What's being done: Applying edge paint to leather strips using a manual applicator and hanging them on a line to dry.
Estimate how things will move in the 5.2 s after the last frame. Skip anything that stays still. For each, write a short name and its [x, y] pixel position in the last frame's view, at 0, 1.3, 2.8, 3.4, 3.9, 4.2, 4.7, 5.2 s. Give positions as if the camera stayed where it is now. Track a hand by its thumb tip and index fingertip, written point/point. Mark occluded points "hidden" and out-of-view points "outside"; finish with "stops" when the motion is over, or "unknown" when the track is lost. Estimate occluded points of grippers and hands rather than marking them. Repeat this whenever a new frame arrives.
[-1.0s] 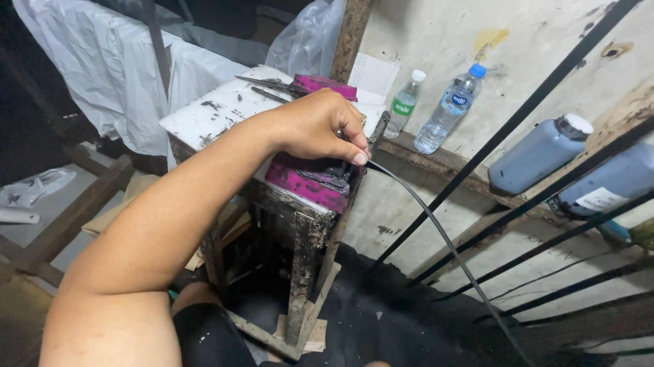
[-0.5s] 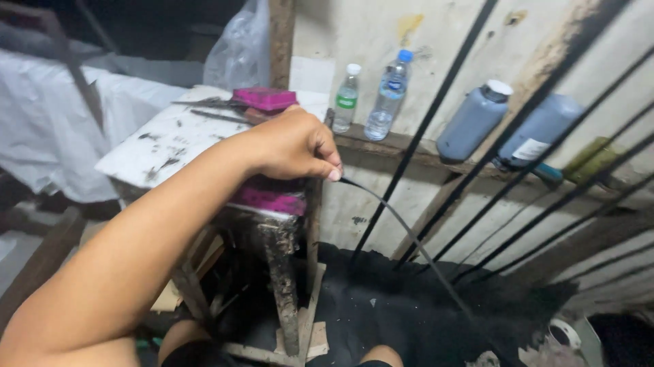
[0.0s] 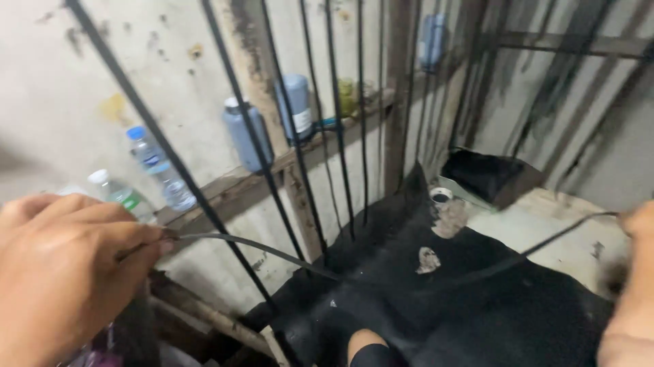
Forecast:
black leather strip: [399, 292] [496, 184] outside outside hidden hidden hidden hidden
left hand: [169, 246]/[164, 245] [527, 13]/[496, 44] unknown
right hand: [623, 223]/[638, 224] [593, 229]/[595, 224] outside unknown

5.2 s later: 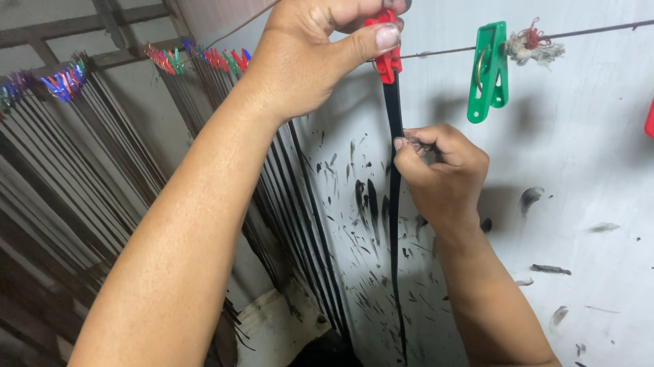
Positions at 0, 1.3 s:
black leather strip: [394, 224] [365, 224]
red clothespin: [386, 49] [330, 48]
left hand: [393, 33]/[403, 18] [248, 238]/[255, 196]
right hand: [404, 141]/[409, 139] [357, 127]/[348, 104]

